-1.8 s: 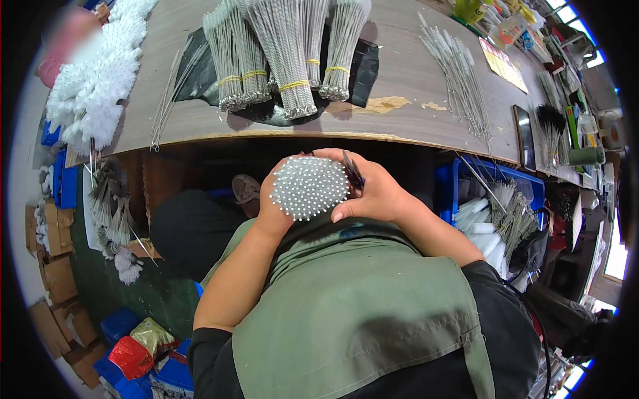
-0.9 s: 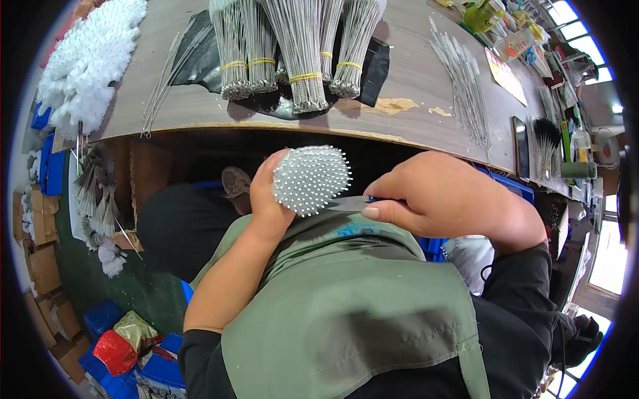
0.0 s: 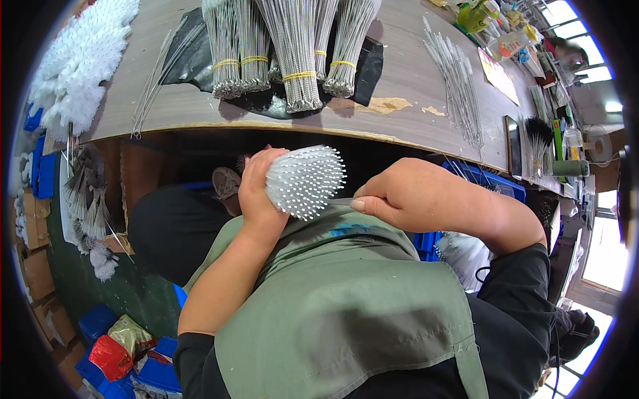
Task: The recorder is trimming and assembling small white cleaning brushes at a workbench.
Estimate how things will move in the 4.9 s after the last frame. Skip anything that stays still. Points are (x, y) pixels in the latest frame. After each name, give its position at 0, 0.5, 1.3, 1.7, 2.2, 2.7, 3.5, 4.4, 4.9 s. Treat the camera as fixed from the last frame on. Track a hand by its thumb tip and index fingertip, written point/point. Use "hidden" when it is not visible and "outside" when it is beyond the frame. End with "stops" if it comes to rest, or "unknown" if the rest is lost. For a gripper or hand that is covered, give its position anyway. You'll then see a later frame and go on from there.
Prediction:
bundle of white-tipped cleaning brushes: (304, 182) (295, 173) (291, 171) (294, 172) (297, 173) (298, 173) (300, 175) stops
small dark-handled thread snips: (349, 201) (347, 200) (344, 196) (350, 197) (340, 196) (341, 194) (339, 194) (332, 192) (325, 197)
left hand: (297, 179)/(284, 154) (254, 159)/(273, 147) (244, 160)/(267, 151) (247, 160)/(269, 152) (279, 170)/(276, 153) (270, 164)/(274, 151) (263, 162)/(276, 152) stops
right hand: (364, 205)/(367, 203) (361, 208)/(361, 209) (355, 205)/(353, 200) (364, 206)/(373, 200) (360, 210)/(379, 197) (362, 209)/(384, 199) (359, 212)/(386, 203) (351, 207)/(377, 198) (349, 213)/(374, 199)

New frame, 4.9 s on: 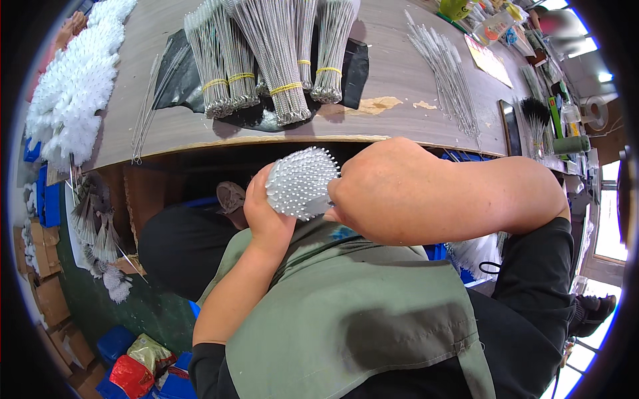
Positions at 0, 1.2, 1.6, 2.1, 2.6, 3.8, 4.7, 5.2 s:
bundle of white-tipped cleaning brushes: (302, 184) (301, 179) (304, 184) (304, 185) (304, 185) (295, 176) (288, 158) (270, 165)
small dark-handled thread snips: (323, 204) (329, 208) (336, 213) (331, 212) (334, 210) (335, 170) (344, 154) (325, 179)
left hand: (262, 173)/(277, 163) (291, 184)/(274, 164) (292, 186)/(277, 166) (294, 186)/(280, 166) (294, 186)/(280, 167) (323, 187)/(313, 170) (308, 192)/(297, 162) (299, 193)/(296, 174)
right hand: (347, 217)/(371, 201) (341, 213)/(349, 216) (352, 219)/(357, 219) (347, 219)/(370, 218) (349, 218)/(377, 210) (347, 184)/(323, 198) (358, 162)/(326, 176) (309, 198)/(308, 172)

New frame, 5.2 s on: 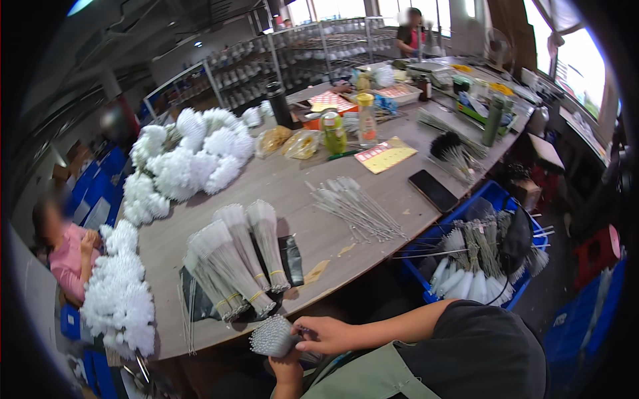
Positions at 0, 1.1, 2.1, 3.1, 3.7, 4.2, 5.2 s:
bundle of white-tipped cleaning brushes: (273, 337) (264, 325) (292, 318) (291, 327) (289, 334) (288, 337) (288, 340)
small dark-handled thread snips: (305, 332) (284, 333) (317, 309) (314, 315) (312, 320) stops
left hand: (303, 346)/(296, 336) (336, 320)/(330, 307) (290, 339)/(286, 334) (298, 341)/(302, 328) (299, 333)/(300, 321) (300, 329)/(299, 317) (301, 327)/(299, 318)
right hand: (299, 346)/(294, 332) (287, 346)/(280, 327) (308, 342)/(291, 306) (310, 353)/(288, 315) (312, 357)/(285, 318) stops

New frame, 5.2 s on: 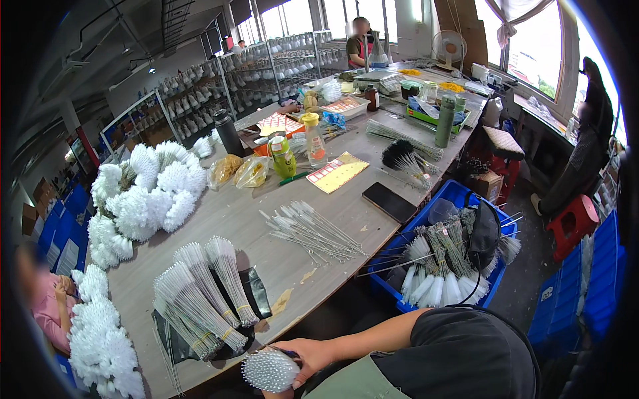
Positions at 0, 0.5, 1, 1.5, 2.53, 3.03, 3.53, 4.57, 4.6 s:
bundle of white-tipped cleaning brushes: (270, 370) (271, 370) (264, 354) (258, 352) (265, 359) (265, 359) (263, 359) (285, 381) (286, 380)
small dark-handled thread snips: (286, 352) (287, 352) (285, 341) (281, 343) (288, 336) (284, 336) (283, 335) (291, 351) (292, 351)
left hand: (280, 355)/(276, 346) (278, 357)/(274, 349) (281, 365)/(273, 353) (296, 364)/(275, 348) (295, 360)/(279, 352) (295, 359)/(280, 352) (293, 360)/(279, 353) (316, 384)/(306, 374) (317, 384)/(307, 373)
right hand: (297, 387)/(260, 353) (297, 387)/(261, 353) (288, 377)/(260, 344) (280, 374)/(256, 340) (282, 359)/(273, 339) (281, 360)/(272, 338) (281, 360)/(272, 339) (286, 360)/(293, 365) (287, 360)/(294, 365)

